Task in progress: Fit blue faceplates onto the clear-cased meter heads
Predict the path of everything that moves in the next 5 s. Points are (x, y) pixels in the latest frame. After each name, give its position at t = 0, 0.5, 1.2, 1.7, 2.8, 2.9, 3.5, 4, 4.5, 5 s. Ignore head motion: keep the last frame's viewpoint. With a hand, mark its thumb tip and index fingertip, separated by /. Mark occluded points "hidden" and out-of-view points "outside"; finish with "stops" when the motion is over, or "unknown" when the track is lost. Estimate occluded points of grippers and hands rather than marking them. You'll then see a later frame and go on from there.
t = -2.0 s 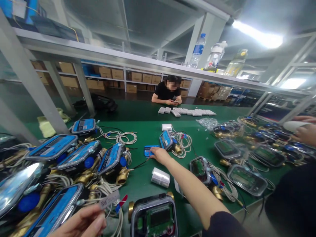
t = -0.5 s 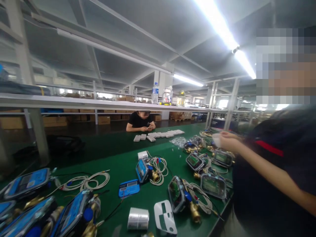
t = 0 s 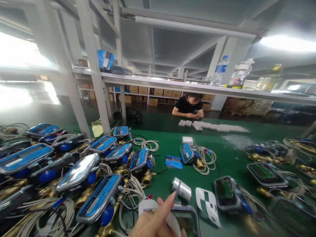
blue faceplate: hidden (161, 207) (164, 219) (161, 191) (165, 207) (172, 203) (160, 197) stops
small barcode sticker: hidden (166, 173) (146, 174) (128, 174) (131, 177) (139, 190) (148, 200) stops

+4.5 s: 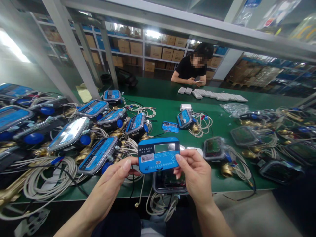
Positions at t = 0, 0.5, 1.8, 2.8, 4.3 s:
blue faceplate: (159, 155) (158, 155) (171, 161) (172, 179) (170, 167)
clear-cased meter with brass pipe and cable: (169, 180) (169, 180) (169, 180) (171, 177) (169, 169)
small barcode sticker: (147, 157) (147, 158) (156, 157) (163, 182) (162, 168)
left hand: (132, 159)/(144, 160) (139, 161)/(145, 163) (144, 165)/(142, 153) (158, 189)/(153, 193) (158, 172)/(154, 179)
right hand: (176, 154)/(180, 155) (175, 153)/(178, 155) (190, 169)/(194, 170) (193, 186)/(192, 193) (187, 169)/(188, 176)

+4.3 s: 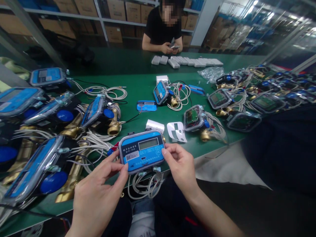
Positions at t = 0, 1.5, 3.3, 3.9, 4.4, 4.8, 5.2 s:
blue faceplate: (143, 151) (138, 154) hidden hidden (75, 76) stops
clear-cased meter with brass pipe and cable: (143, 153) (139, 157) hidden hidden (79, 79) stops
clear-cased meter with brass pipe and cable: (194, 118) (194, 118) (194, 118) (194, 121) (209, 133) (168, 161) (153, 161)
left hand: (127, 163)/(126, 170) (129, 162)/(115, 161) unknown
right hand: (163, 148)/(165, 155) (163, 151)/(165, 157) (218, 130)/(206, 129) (194, 101)/(198, 107) (227, 113)/(222, 123) (194, 163)/(183, 151) (167, 129)/(166, 123)

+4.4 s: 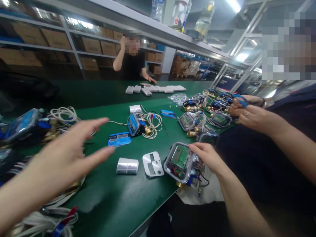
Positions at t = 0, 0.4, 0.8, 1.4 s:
clear-cased meter with brass pipe and cable: (180, 163) (141, 213) (123, 219) (125, 226)
left hand: (115, 146)/(106, 121) outside/(116, 195) outside/(99, 214) (125, 172)/(125, 157)
right hand: (188, 144)/(187, 152) (164, 213)/(156, 195) (138, 169)/(138, 161) (133, 167)/(132, 160)

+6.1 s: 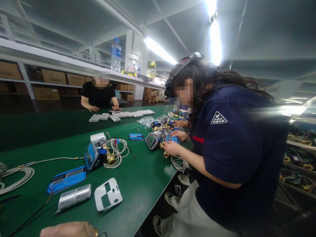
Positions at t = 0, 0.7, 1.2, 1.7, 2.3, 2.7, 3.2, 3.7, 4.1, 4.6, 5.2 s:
blue faceplate: hidden (90, 210) outside outside (76, 216) outside outside outside outside outside outside

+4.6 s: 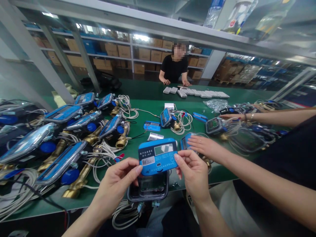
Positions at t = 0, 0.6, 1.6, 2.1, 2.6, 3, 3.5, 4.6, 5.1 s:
clear-cased meter with brass pipe and cable: (148, 186) (148, 186) (148, 186) (148, 186) (153, 144) (159, 161) (159, 165) (157, 166) (156, 166)
blue faceplate: (158, 156) (163, 156) (162, 151) (157, 119) (166, 114) (164, 153) (161, 162) (159, 164) (158, 164)
small barcode sticker: (148, 161) (148, 155) (153, 150) (148, 121) (158, 113) (155, 152) (152, 164) (150, 165) (150, 166)
left hand: (143, 166)/(141, 172) (138, 170)/(139, 157) (144, 162)/(143, 155) (143, 129)/(140, 135) (144, 134)/(142, 138) (146, 160)/(142, 150) (146, 169)/(143, 177) (146, 171)/(141, 181) (146, 172)/(141, 180)
right hand: (174, 153)/(176, 156) (183, 162)/(185, 162) (177, 153)/(179, 155) (168, 122)/(171, 122) (178, 119)/(179, 124) (181, 155)/(180, 160) (178, 164)/(180, 171) (173, 165)/(176, 171) (174, 165)/(176, 172)

